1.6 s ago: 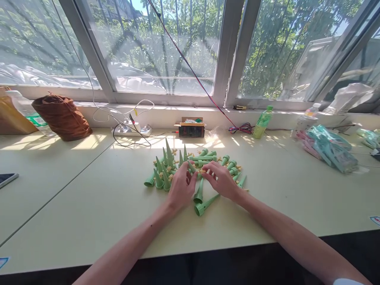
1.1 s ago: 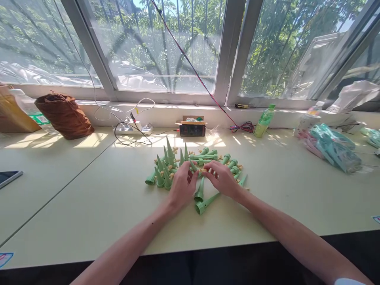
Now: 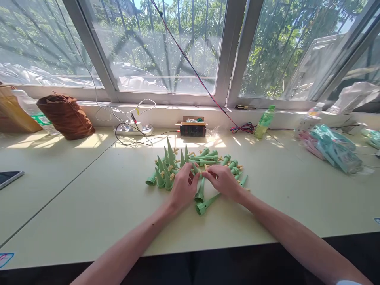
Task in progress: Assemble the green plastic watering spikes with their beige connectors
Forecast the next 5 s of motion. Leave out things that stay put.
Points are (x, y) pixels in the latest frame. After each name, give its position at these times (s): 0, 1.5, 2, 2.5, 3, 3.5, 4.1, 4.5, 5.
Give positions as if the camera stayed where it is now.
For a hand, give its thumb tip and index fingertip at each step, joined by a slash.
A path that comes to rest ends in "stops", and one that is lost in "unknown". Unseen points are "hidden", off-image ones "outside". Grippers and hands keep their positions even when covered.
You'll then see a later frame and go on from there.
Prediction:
right hand: (203, 172)/(212, 181) (203, 175)/(203, 172) (203, 176)/(203, 173) (203, 176)/(203, 174) (203, 176)/(203, 174) (204, 176)/(205, 177) (204, 175)/(207, 180) (203, 175)/(206, 178) (204, 176)/(205, 176)

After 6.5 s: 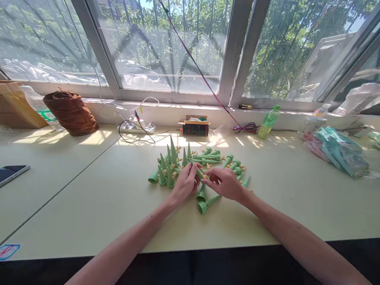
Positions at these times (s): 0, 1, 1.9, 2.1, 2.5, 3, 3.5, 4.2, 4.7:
left hand: (199, 163)/(202, 169) (204, 166)/(205, 170) (206, 168)/(201, 173) (206, 168)/(200, 173) stops

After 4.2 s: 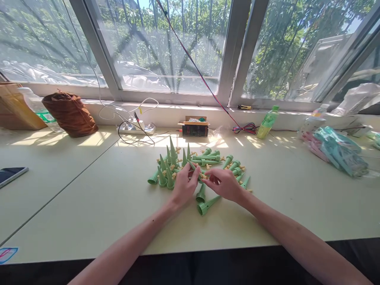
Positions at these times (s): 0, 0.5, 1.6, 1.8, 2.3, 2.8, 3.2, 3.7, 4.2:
green plastic watering spike: (198, 174) (199, 175) (199, 173) (199, 174) (199, 173) (199, 174) (192, 168) (191, 173) hidden
beige connector: (203, 177) (204, 180) (205, 179) (205, 178) (205, 179) (204, 178) (198, 170) (196, 166) hidden
left hand: (201, 167)/(199, 172) (203, 167)/(200, 171) (205, 169)/(201, 172) (202, 167)/(201, 173) (206, 170)/(202, 174) (202, 166)/(200, 173) (197, 164)/(196, 172) (196, 170)/(192, 177) (189, 168)/(192, 165)
right hand: (203, 180)/(206, 179) (204, 182)/(207, 185) (205, 181)/(210, 187) (205, 181)/(209, 186) (204, 182)/(210, 188) (204, 180)/(208, 185) (206, 172)/(207, 174) (211, 167)/(212, 174) (212, 165)/(215, 173)

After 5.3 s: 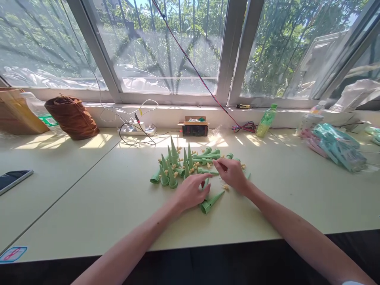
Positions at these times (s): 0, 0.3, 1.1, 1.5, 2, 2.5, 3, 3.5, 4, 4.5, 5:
green plastic watering spike: (205, 185) (202, 184) (193, 180) (200, 182) (208, 184) (216, 187) (214, 185) (214, 185) (214, 185) (214, 184) (204, 178)
green plastic watering spike: (210, 203) (210, 203) hidden hidden (205, 183) (207, 179) (207, 179) (207, 179) (207, 179) (207, 179) hidden
green plastic watering spike: hidden hidden hidden hidden hidden hidden hidden (186, 157) (186, 155) (188, 146) (217, 155)
left hand: (209, 185)/(214, 179) (206, 180)/(212, 179) (198, 170)/(202, 167) (196, 170)/(201, 167) (196, 173)/(201, 169) (214, 198)/(222, 196) (214, 198)/(220, 197) (214, 196)/(220, 197) (214, 196)/(220, 197) (213, 194)/(219, 196) (209, 184)/(214, 178)
right hand: (214, 161)/(218, 171) (212, 166)/(218, 177) (197, 201)/(204, 206) (199, 196)/(201, 201) (206, 181)/(209, 188) (203, 148)/(202, 150) (179, 154)/(172, 152) (187, 152)/(183, 153) (184, 154)/(180, 153) (190, 141)/(192, 142) (226, 149)/(226, 150)

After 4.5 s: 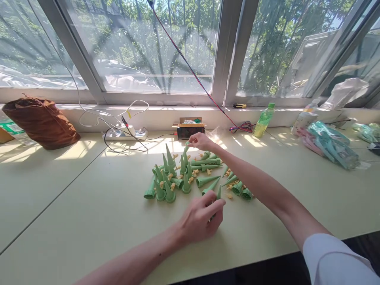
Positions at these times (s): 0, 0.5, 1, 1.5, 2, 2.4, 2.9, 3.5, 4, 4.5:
green plastic watering spike: (218, 196) (207, 190) (206, 188) (210, 193) (211, 194) (212, 195) (211, 195) (207, 187) (209, 185) (210, 186)
green plastic watering spike: (185, 151) (219, 162) (215, 179) stops
beige connector: hidden hidden hidden hidden hidden hidden (228, 168) (214, 182) stops
left hand: (217, 206)/(225, 209) (212, 195)/(218, 188) (210, 190)/(215, 184) (212, 194)/(213, 178) (214, 195)/(215, 192) (215, 198)/(216, 195) (213, 197)/(215, 194) (209, 190)/(210, 186) (211, 191)/(210, 188) (211, 191)/(212, 191)
right hand: (187, 145)/(189, 146) (228, 154)/(227, 154) (218, 174)/(215, 173) (222, 169)/(217, 168) (232, 172)/(233, 176) (233, 181)/(238, 184) (228, 168)/(230, 172) (218, 177)/(218, 181) (215, 178)/(212, 181) (215, 182)/(212, 179)

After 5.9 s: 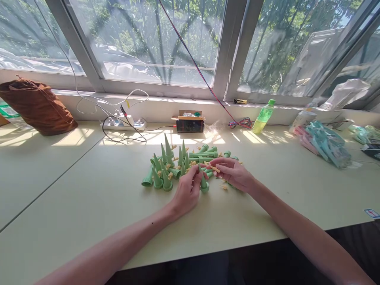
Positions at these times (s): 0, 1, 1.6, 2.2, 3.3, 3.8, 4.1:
beige connector: (213, 168) (217, 165) (213, 167) (208, 174) (208, 177) stops
left hand: (203, 173)/(207, 169) (211, 177)/(209, 177) (206, 173)/(202, 177) (205, 173)/(201, 177) (207, 175)/(202, 179) (203, 173)/(201, 177) (204, 176)/(202, 180)
right hand: (218, 166)/(212, 164) (220, 160)/(217, 159) (214, 171)/(210, 166) (209, 179)/(207, 173) (208, 177)/(205, 179) (209, 178)/(204, 179) (208, 178)/(208, 181)

